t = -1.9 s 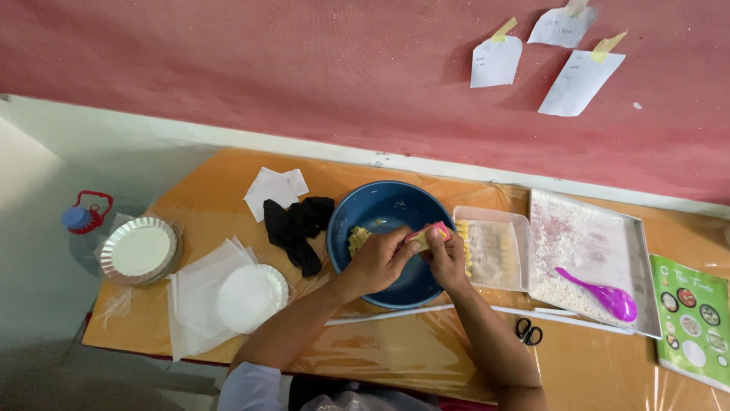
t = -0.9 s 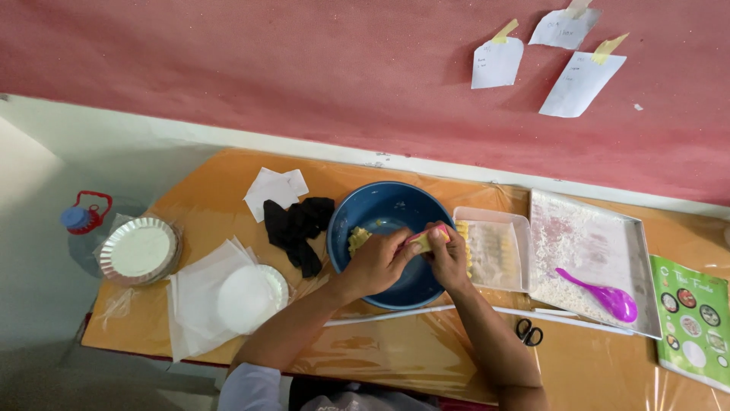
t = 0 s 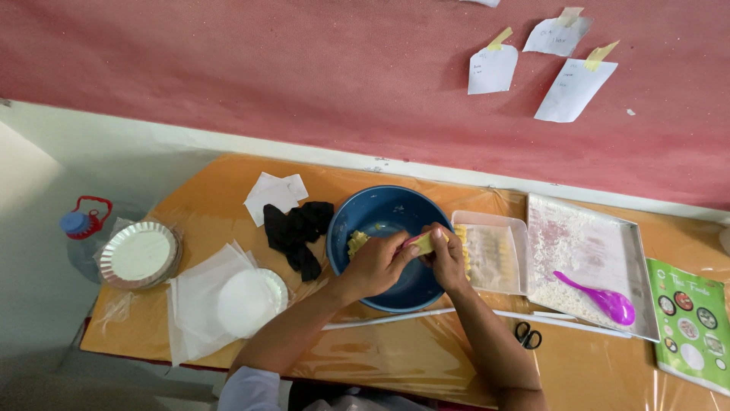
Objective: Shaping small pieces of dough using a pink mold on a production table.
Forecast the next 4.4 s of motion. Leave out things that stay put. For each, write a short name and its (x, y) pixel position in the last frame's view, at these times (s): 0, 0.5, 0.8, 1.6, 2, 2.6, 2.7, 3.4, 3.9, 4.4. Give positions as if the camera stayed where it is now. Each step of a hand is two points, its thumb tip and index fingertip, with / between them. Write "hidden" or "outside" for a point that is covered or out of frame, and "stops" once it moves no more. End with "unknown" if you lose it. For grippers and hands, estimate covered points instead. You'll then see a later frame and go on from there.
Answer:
small piece of yellow dough: (424, 243) (425, 239) (426, 237) (428, 242) (436, 237) (438, 237) (436, 238) (437, 235) stops
left hand: (416, 245)/(406, 259) (413, 239)/(408, 256) (410, 238)/(405, 254) (404, 256)/(408, 252) (401, 252)/(407, 252) (406, 254)/(411, 254) (405, 253)/(411, 253) (408, 252)/(413, 250) stops
right hand: (438, 227)/(425, 247) (438, 228)/(423, 245) (428, 244)/(422, 244) (436, 232)/(425, 252) (441, 224)/(434, 239) (435, 227)/(429, 239) (442, 227)/(429, 239) (430, 234)/(425, 248) (424, 234)/(423, 248) (422, 237)/(422, 245)

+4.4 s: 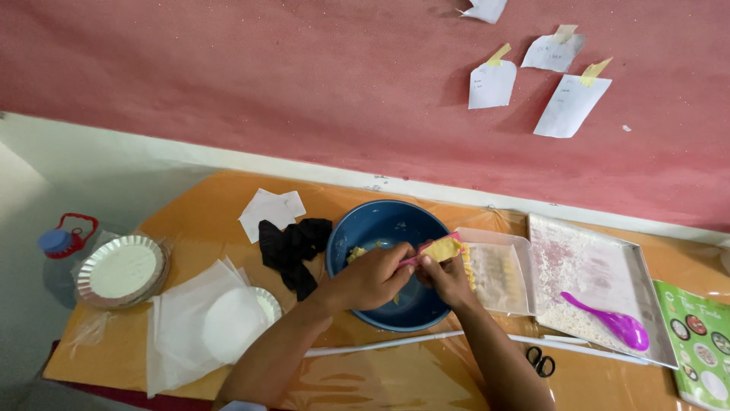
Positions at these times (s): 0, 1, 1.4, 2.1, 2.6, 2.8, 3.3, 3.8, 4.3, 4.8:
pink plastic paddle mold: (436, 249) (434, 252) (431, 255) (428, 250) (423, 242) (422, 243) (412, 234) (393, 218) (420, 245) (425, 254)
small piece of yellow dough: (441, 250) (439, 256) (437, 258) (435, 252) (429, 246) (430, 246) (417, 236) (399, 218) (426, 248) (431, 257)
left hand: (410, 264)/(416, 267) (410, 262)/(412, 269) (409, 264)/(413, 267) (405, 259)/(408, 265) (398, 256)/(400, 262) (402, 251)/(399, 260) (389, 244)/(388, 260) (374, 228)/(370, 245) (401, 249)/(396, 263) (405, 258)/(401, 270)
right hand: (424, 256)/(424, 265) (453, 239)/(443, 254) (461, 243)/(443, 254) (463, 235)/(446, 252) (449, 244)/(452, 239) (453, 241)/(453, 240) (450, 246)/(452, 245) (438, 248)/(427, 241) (445, 242)/(437, 263) (447, 256)/(440, 270)

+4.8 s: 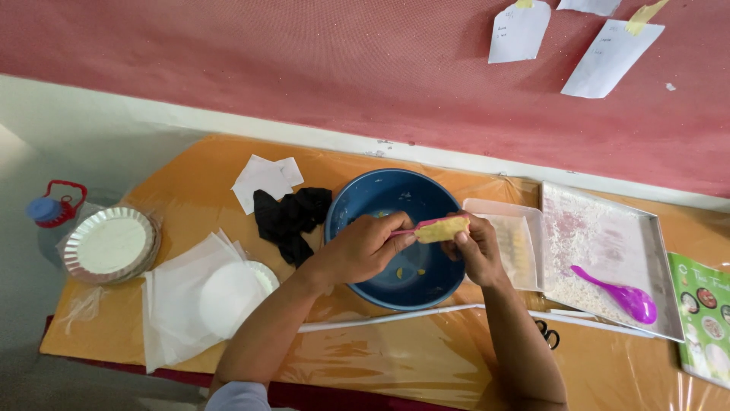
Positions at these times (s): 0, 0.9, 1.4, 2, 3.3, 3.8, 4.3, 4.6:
pink plastic paddle mold: (435, 227) (444, 230) (447, 231) (446, 229) (448, 225) (447, 224) (443, 211) (446, 215)
small piece of yellow dough: (441, 231) (451, 232) (454, 231) (452, 228) (455, 223) (453, 222) (450, 208) (454, 211)
left hand: (413, 233)/(409, 245) (424, 238)/(421, 248) (423, 246)/(428, 248) (422, 243)/(429, 245) (422, 243)/(428, 245) (421, 246)/(424, 237) stops
right hand: (458, 230)/(449, 243) (463, 217)/(448, 232) (463, 221)/(437, 242) (466, 218)/(439, 236) (436, 221)/(439, 241) (433, 226)/(434, 236) (441, 229)/(519, 179) (426, 228)/(505, 187)

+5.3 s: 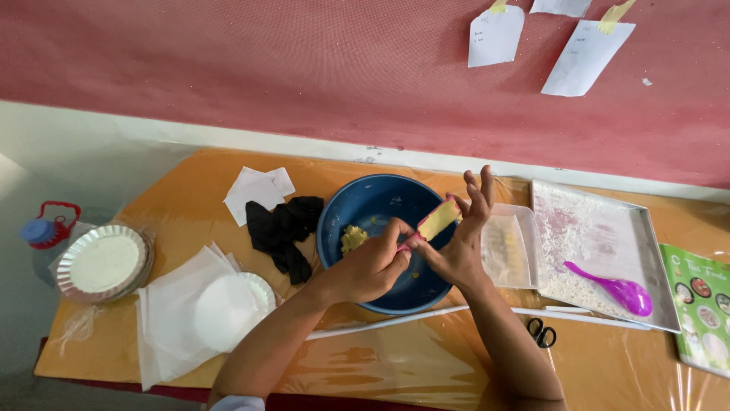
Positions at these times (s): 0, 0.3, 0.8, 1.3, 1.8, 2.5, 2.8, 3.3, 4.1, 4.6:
pink plastic paddle mold: (432, 223) (433, 224) (435, 225) (433, 230) (430, 226) (431, 228) (430, 226) (430, 225) (419, 207) (415, 202)
small piece of yellow dough: (439, 219) (440, 223) (445, 220) (445, 221) (442, 218) (449, 219) (447, 218) (454, 210) (515, 188) (482, 251)
left hand: (406, 254)/(413, 243) (405, 253)/(412, 246) (406, 256)/(414, 246) (403, 253)/(412, 245) (401, 250)/(410, 242) (399, 249)/(409, 243) (400, 249)/(409, 240) (397, 247)/(404, 243) (380, 238)/(390, 235) (382, 233)/(382, 233)
right hand: (407, 236)/(469, 184) (402, 242)/(466, 178) (424, 225)/(483, 175) (436, 217)/(485, 172) (422, 224)/(479, 173) (451, 220)/(506, 168) (430, 225)/(489, 177) (448, 217)/(467, 208) (527, 185)/(527, 174) (479, 248)/(478, 247)

